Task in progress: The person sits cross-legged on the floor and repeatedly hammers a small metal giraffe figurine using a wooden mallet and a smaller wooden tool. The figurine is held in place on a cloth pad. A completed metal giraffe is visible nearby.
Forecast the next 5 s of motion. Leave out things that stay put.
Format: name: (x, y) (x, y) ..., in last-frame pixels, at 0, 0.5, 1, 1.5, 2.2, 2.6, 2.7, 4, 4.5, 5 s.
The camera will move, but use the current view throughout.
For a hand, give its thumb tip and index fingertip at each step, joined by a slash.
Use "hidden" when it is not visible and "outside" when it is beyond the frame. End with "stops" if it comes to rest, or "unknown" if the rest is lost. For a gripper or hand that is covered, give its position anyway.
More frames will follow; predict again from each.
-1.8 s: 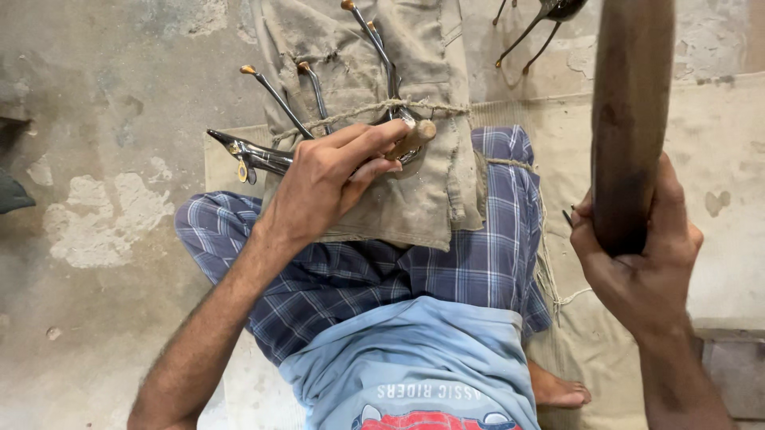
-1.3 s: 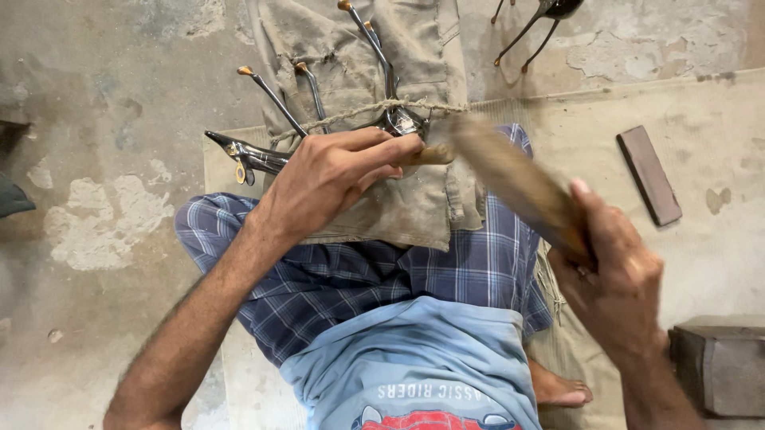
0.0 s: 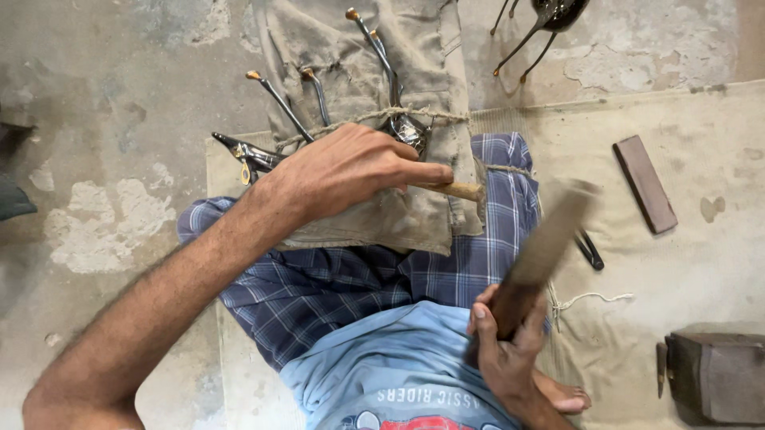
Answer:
wooden mallet stick: (534, 265) (531, 277) (486, 267) (488, 259) (521, 146) (569, 182) (577, 199) (542, 123) (572, 50) (534, 48)
small wooden-handled chisel: (452, 189) (450, 192) (447, 191) (440, 188) (168, 84) (377, 83) (398, 83) (434, 102) (406, 83) (383, 83)
left hand: (402, 177)/(449, 170) (402, 173)/(449, 172) (398, 171)/(446, 168) (391, 176)/(443, 167) (215, 95)/(156, 55) (386, 129)/(372, 60) (399, 129)/(396, 59) (404, 132)/(436, 88) (393, 121)/(403, 65) (384, 120)/(375, 64)
right hand: (475, 302)/(512, 272) (467, 308)/(505, 272) (462, 306)/(493, 272) (464, 310)/(488, 282) (493, 205)/(514, 164) (509, 195)/(526, 175) (503, 201)/(516, 191) (537, 172)/(563, 111) (569, 122)/(578, 39) (560, 84)/(533, 5)

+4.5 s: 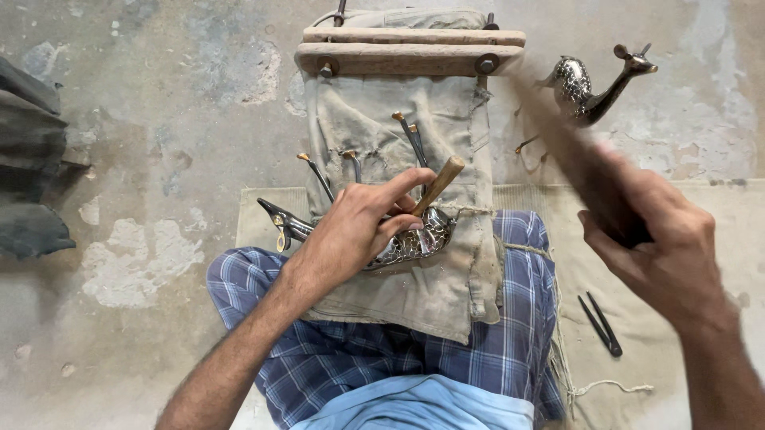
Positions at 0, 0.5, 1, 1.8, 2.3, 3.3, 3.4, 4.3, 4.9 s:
wooden mallet stick: (588, 170) (553, 168) (532, 165) (515, 143) (521, 129) (538, 119) (542, 116) (555, 136) (559, 148)
small wooden-handled chisel: (435, 189) (414, 187) (387, 196) (382, 197) (385, 188) (399, 182) (405, 181) (416, 178) (417, 177)
left hand: (420, 220)/(433, 174) (412, 218)/(409, 171) (403, 218)/(383, 182) (406, 221)/(376, 186) (402, 217)/(379, 176) (408, 219)/(395, 168) (407, 223)/(399, 169) (418, 218)/(412, 167) (419, 214)/(410, 162)
right hand: (584, 229)/(593, 165) (576, 199)/(554, 137) (578, 190)/(535, 133) (561, 151)/(502, 111) (579, 148)/(520, 95) (593, 145)/(535, 85) (601, 150)/(543, 82) (604, 168)/(555, 102) (609, 176)/(562, 114)

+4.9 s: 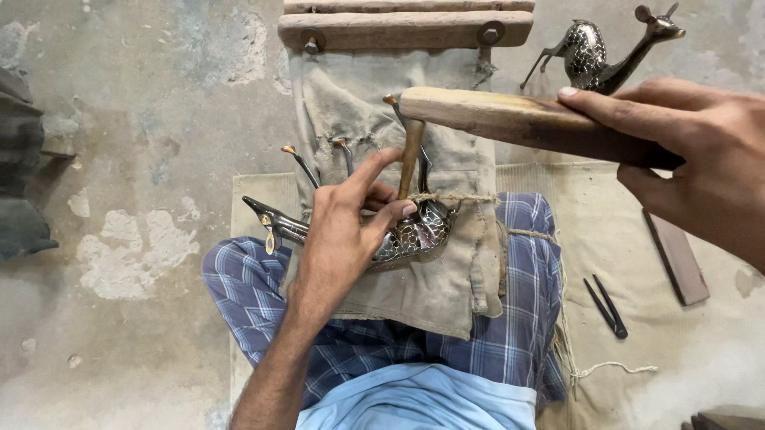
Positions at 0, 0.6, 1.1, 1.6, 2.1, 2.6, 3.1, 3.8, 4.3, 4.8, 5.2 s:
wooden mallet stick: (568, 129) (553, 102) (540, 135) (455, 143) (499, 145) (570, 204) (574, 218) (561, 186) (585, 155) (580, 177) (581, 175)
small wooden-handled chisel: (409, 164) (399, 164) (199, 179) (214, 189) (271, 246) (266, 219) (410, 176) (425, 179) (437, 176) (444, 184) (446, 188)
metal giraffe figurine: (388, 241) (388, 241) (388, 241) (374, 253) (396, 262) (420, 235) stops
left hand: (412, 205)/(401, 148) (415, 205)/(398, 154) (249, 192)/(193, 171) (245, 203)/(214, 177) (313, 264)/(285, 228) (305, 253)/(272, 192) (415, 217)/(401, 150) (424, 214)/(429, 156) (431, 214)/(438, 158) (428, 222)/(444, 167) (426, 225)/(449, 176)
right hand: (624, 159)/(572, 89) (617, 137)/(567, 57) (557, 206)/(564, 152) (469, 194)/(475, 162) (485, 196)/(480, 151) (517, 261)/(532, 229) (546, 275)/(561, 243) (573, 225)/(573, 164) (601, 213)/(605, 137) (598, 223)/(598, 153) (583, 242)/(590, 173)

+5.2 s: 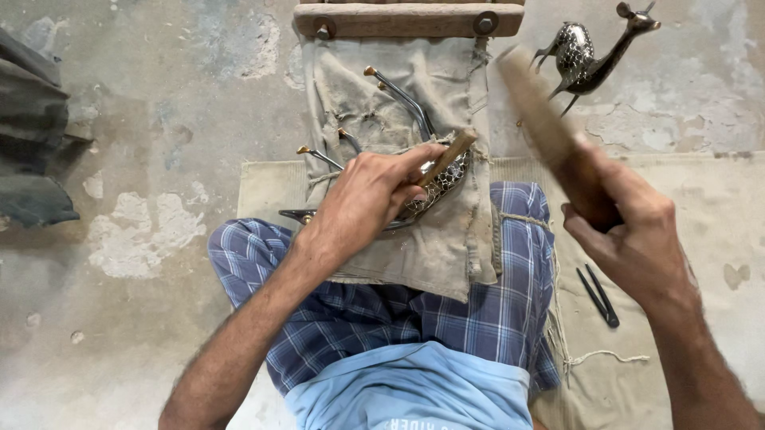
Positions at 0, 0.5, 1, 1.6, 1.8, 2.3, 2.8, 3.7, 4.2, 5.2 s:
wooden mallet stick: (564, 155) (549, 184) (560, 201) (556, 215) (557, 221) (564, 229) (577, 230) (578, 251) (619, 261) (615, 258)
small wooden-handled chisel: (442, 161) (451, 172) (460, 179) (460, 192) (459, 199) (459, 210) (467, 212) (454, 216) (453, 218) (420, 151)
left hand: (423, 196)/(445, 151) (422, 201)/(451, 156) (425, 208)/(456, 168) (425, 213)/(460, 175) (425, 213)/(465, 182) (424, 212)/(465, 194) (426, 212)/(471, 194) (421, 222)/(466, 203) (413, 220)/(457, 203) (412, 186)/(423, 133)
right hand: (567, 220)/(571, 151) (567, 230)/(578, 165) (558, 245)/(583, 184) (565, 256)/(592, 204) (565, 257)/(596, 211) (583, 264)/(615, 224) (578, 271)/(621, 232) (559, 271)/(591, 248) (563, 279)/(588, 254) (508, 275)/(520, 257)

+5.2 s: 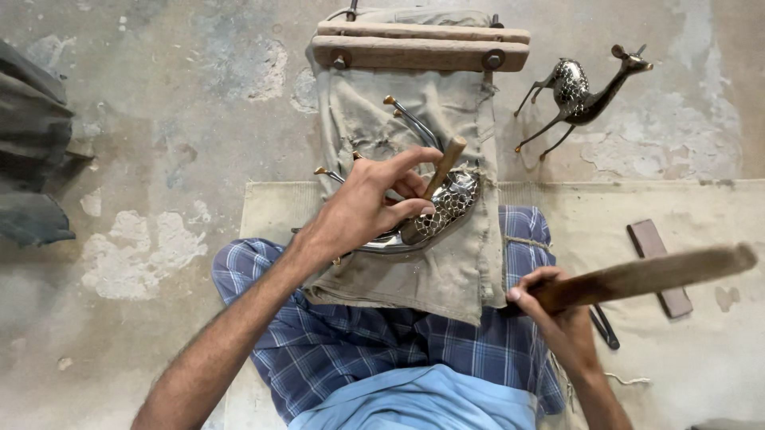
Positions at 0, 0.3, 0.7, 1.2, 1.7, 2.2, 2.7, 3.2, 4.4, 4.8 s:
wooden mallet stick: (622, 281) (550, 228) (533, 236) (535, 233) (549, 221) (558, 169) (546, 124) (557, 179) (522, 314) (503, 330)
small wooden-handled chisel: (440, 173) (452, 176) (454, 181) (461, 197) (453, 194) (435, 178) (410, 171) (433, 189) (464, 241) (458, 258)
left hand: (431, 207)/(443, 156) (433, 212)/(453, 166) (434, 214)/(458, 168) (424, 220)/(464, 188) (424, 218)/(456, 182) (421, 212)/(437, 167) (413, 208)/(408, 157) (418, 220)/(434, 175) (438, 236)/(471, 225) (438, 245)/(468, 242)
right hand: (517, 295)/(527, 278) (538, 282)/(561, 237) (544, 281)/(553, 231) (543, 279)/(558, 226) (557, 260)/(580, 209) (570, 222)/(578, 151) (583, 182)/(553, 109) (574, 220)/(577, 148) (480, 351)/(516, 330) (462, 369)/(502, 345)

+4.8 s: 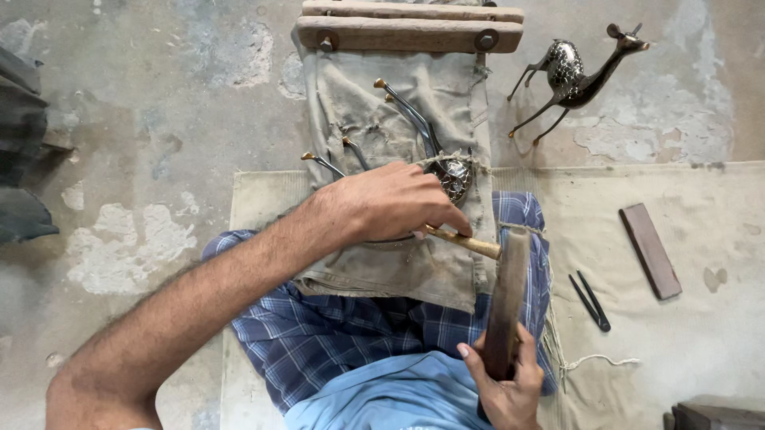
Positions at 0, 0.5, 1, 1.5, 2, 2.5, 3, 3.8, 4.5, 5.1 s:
wooden mallet stick: (506, 311) (533, 303) (570, 268) (545, 221) (547, 191) (571, 124) (547, 83) (534, 152) (563, 218) (538, 255)
small wooden-handled chisel: (461, 240) (466, 204) (467, 208) (463, 195) (445, 179) (419, 158) (395, 167) (398, 173) (459, 188) (467, 213)
left hand: (440, 228)/(470, 224) (424, 217)/(462, 197) (425, 222)/(469, 194) (418, 212)/(460, 186) (419, 206)/(445, 165) (412, 197)/(413, 148) (403, 197)/(388, 152) (406, 202)/(390, 157) (427, 217)/(455, 178) (426, 223)/(466, 201)
right hand: (467, 350)/(505, 325) (483, 331)/(518, 314) (529, 306)/(569, 260) (553, 270)/(579, 218) (571, 242)/(583, 179) (588, 188)/(578, 127) (587, 145)/(569, 62) (594, 179)/(560, 115) (540, 268)/(562, 234) (528, 300)/(562, 271)

